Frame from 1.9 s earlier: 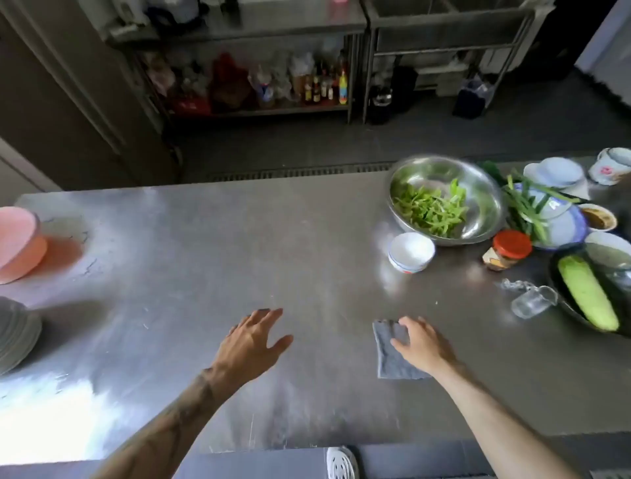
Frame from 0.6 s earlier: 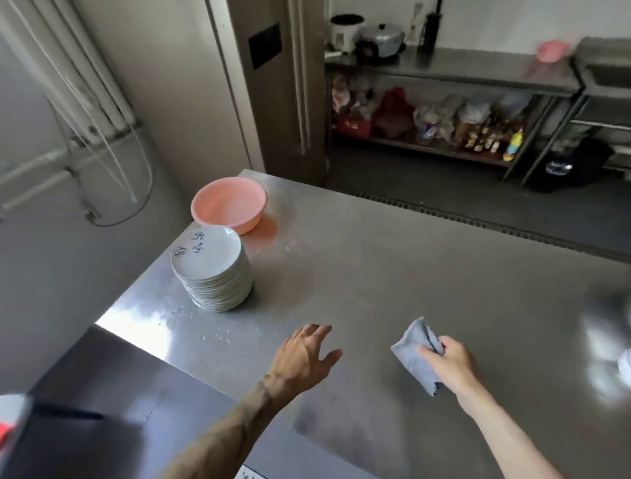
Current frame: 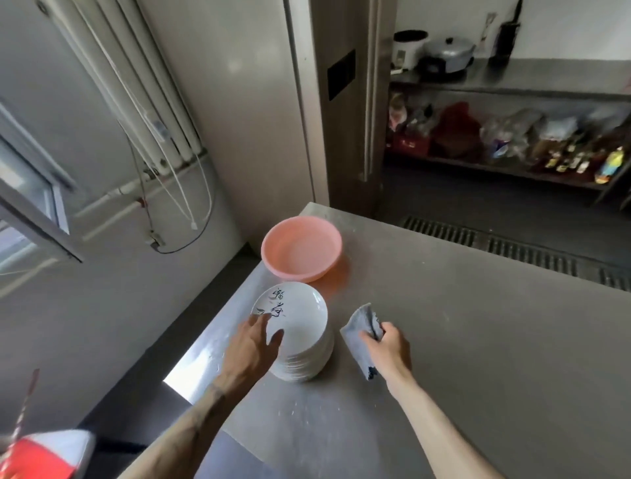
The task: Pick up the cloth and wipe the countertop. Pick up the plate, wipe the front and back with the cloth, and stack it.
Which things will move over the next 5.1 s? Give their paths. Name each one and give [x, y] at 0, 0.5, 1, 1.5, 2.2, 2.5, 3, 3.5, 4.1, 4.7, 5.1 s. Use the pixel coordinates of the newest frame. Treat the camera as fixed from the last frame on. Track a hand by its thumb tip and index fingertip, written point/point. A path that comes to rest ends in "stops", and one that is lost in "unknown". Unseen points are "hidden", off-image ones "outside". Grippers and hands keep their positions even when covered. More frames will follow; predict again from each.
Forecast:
gray cloth: [361, 337] [332, 312] [376, 324] [398, 404] [375, 391] [366, 387] [360, 372] [366, 382] [355, 391] [387, 388] [360, 406]
white plate with black calligraphy: [291, 318] [289, 317] [329, 325] [359, 397] [377, 411] [374, 409] [372, 406] [373, 410] stops
left hand: [282, 329]/[271, 313] [259, 310]/[256, 303] [297, 313]/[294, 301] [354, 406]/[357, 385] [357, 435]/[350, 375] [361, 441]/[343, 374] [361, 439]/[342, 374] [360, 443]/[342, 378] [358, 442]/[341, 377] [360, 444]/[342, 374] [361, 446]/[342, 377]
right hand: [366, 335]/[373, 342] [327, 320]/[332, 324] [373, 336]/[380, 344] [404, 424]/[408, 419] [382, 400]/[384, 388] [368, 391]/[369, 385] [357, 379]/[362, 374] [359, 391]/[365, 387] [351, 400]/[355, 392] [387, 400]/[390, 394] [358, 416]/[362, 406]

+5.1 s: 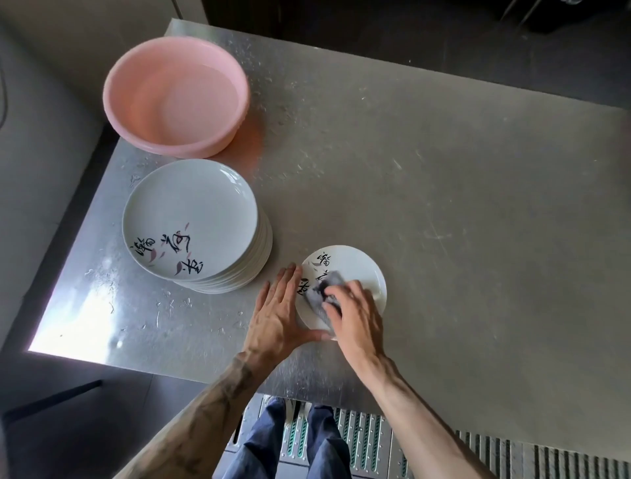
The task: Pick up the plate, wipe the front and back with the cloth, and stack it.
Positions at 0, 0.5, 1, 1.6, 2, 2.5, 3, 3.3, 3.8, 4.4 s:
gray cloth: [324, 293] [311, 303] [342, 261] [337, 308] [327, 303] [325, 305] [322, 313] [359, 276] [354, 325] [405, 301]
white plate with black calligraphy: [340, 292] [338, 294] [339, 293] [341, 294] [342, 295] [342, 294] [341, 296] [341, 296] [344, 296] [355, 283]
left hand: [336, 336]/[295, 268] [329, 336]/[294, 269] [333, 336]/[294, 266] [334, 336]/[296, 265] [334, 337]/[297, 265] [335, 339]/[297, 266] [332, 339]/[296, 265] [331, 340]/[298, 266] [333, 339]/[313, 274] [353, 309]/[356, 296]
right hand: [324, 304]/[326, 293] [312, 319]/[310, 306] [347, 272]/[346, 262] [339, 323]/[340, 312] [332, 313]/[333, 304] [327, 316]/[327, 304] [327, 326]/[324, 317] [373, 287]/[367, 278] [362, 336]/[357, 328] [411, 300]/[416, 291]

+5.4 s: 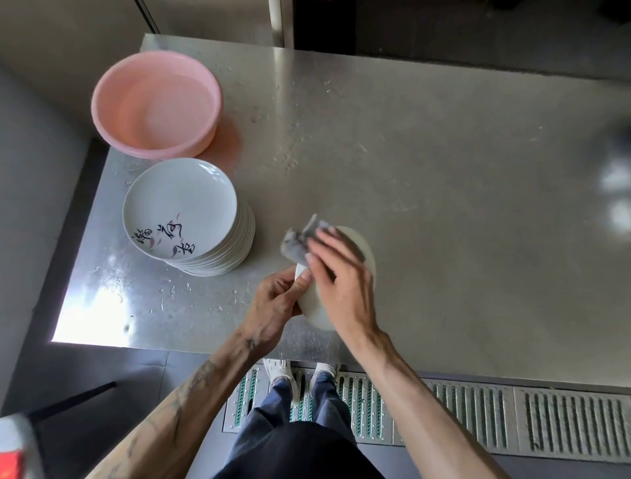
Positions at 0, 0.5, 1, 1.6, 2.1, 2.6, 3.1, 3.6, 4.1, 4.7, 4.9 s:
gray cloth: [302, 242] [353, 234] [321, 249] [326, 240] [337, 240] [348, 220] [345, 250] [323, 272] [328, 275] [354, 217] [312, 226]
white plate with black calligraphy: [335, 278] [332, 275] [334, 273] [334, 271] [330, 267] [327, 262] [328, 255] [322, 248] [326, 251] [328, 267] [329, 274]
left hand: [308, 274]/[323, 280] [304, 271]/[322, 277] [300, 269]/[321, 270] [301, 268]/[320, 271] [293, 265]/[315, 263] [285, 261]/[307, 255] [293, 258]/[315, 253] [285, 257]/[307, 253] [287, 262]/[311, 259] [282, 269]/[302, 260] [289, 273]/[309, 268]
right hand: [316, 252]/[313, 236] [351, 248]/[348, 236] [322, 268]/[321, 249] [328, 251]/[330, 237] [340, 259]/[338, 244] [360, 239]/[358, 223] [350, 269]/[350, 253] [323, 296]/[322, 277] [320, 298]/[317, 280] [368, 228]/[361, 224] [329, 234]/[322, 222]

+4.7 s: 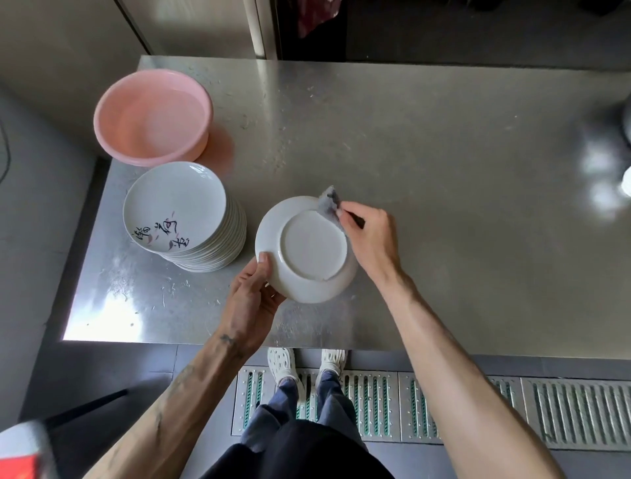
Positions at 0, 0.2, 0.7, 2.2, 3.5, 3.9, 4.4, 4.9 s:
gray cloth: [330, 203] [291, 213] [287, 208] [434, 240] [400, 226] [277, 182] [216, 183] [248, 183]
white plate with black calligraphy: [308, 249] [310, 256] [312, 257] [391, 227] [394, 216] stops
white plate with black calligraphy: [175, 207] [175, 207] [175, 207] [175, 207] [175, 207] [175, 207] [173, 207] [196, 206]
left hand: [266, 253]/[285, 245] [272, 256]/[291, 252] [278, 254]/[300, 255] [382, 265]/[351, 216] [344, 239]/[336, 211] [216, 207]/[203, 182] [141, 226]/[128, 218] [149, 224]/[140, 204]
right hand: [343, 212]/[338, 210] [307, 219]/[300, 209] [304, 212]/[298, 204] [427, 241]/[439, 238] [402, 227]/[405, 215] [280, 187]/[279, 173] [222, 191]/[217, 176] [251, 192]/[245, 177]

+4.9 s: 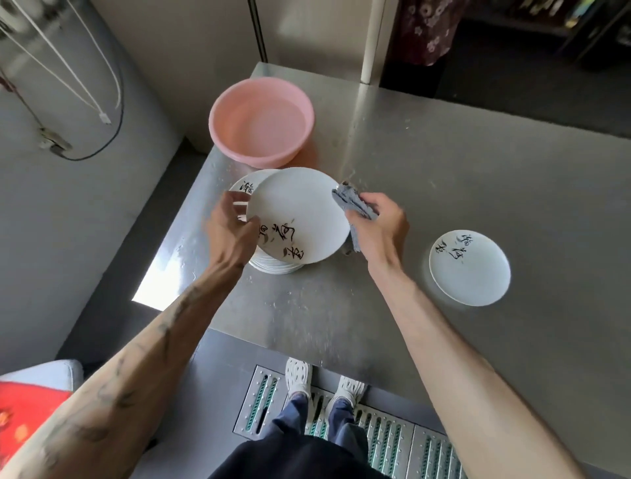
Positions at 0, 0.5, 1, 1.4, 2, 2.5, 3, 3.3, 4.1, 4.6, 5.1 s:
gray cloth: [353, 205] [411, 275] [390, 297] [360, 306] [391, 291] [375, 296] [363, 301] [387, 291] [352, 312] [359, 306] [364, 307]
white plate with black calligraphy: [298, 215] [380, 300] [378, 318] [382, 316] [384, 314] [385, 313] [384, 313] [386, 310] stops
left hand: [250, 221]/[247, 200] [339, 287]/[348, 270] [366, 330]/[347, 284] [368, 356]/[347, 284] [366, 352]/[348, 280] [366, 349]/[350, 277] [366, 348]/[349, 278] [366, 346]/[351, 276] [364, 342]/[347, 277] [370, 342]/[348, 276] [367, 344]/[352, 275]
right hand: [353, 215]/[353, 199] [413, 281]/[412, 266] [400, 310]/[397, 297] [371, 312]/[368, 304] [393, 295]/[395, 282] [384, 295]/[385, 288] [368, 307]/[363, 286] [388, 298]/[385, 278] [357, 319]/[349, 305] [360, 307]/[353, 294] [369, 318]/[362, 301]

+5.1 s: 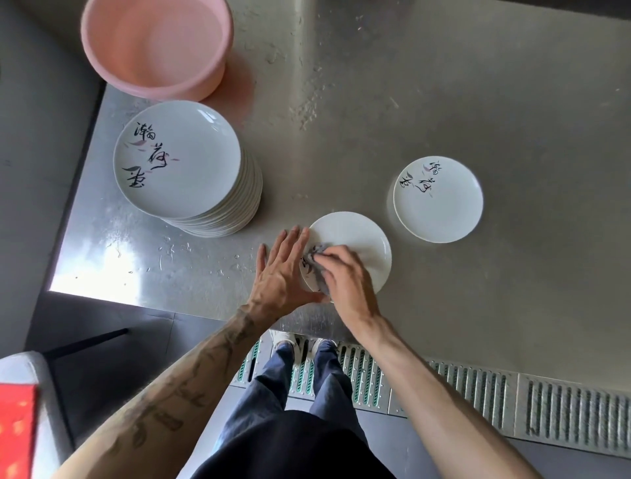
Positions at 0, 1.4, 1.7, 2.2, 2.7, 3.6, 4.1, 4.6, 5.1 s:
gray cloth: [318, 262] [341, 229] [358, 267] [368, 249] [332, 283] [361, 231] [333, 236] [344, 288] [372, 268]
right hand: [325, 274]/[315, 256] [352, 244]/[341, 231] [369, 281]/[358, 268] [375, 259]/[367, 250] [338, 290]/[329, 277] [370, 243]/[363, 233] [341, 248]/[331, 237] [348, 295]/[344, 279] [371, 285]/[370, 267]

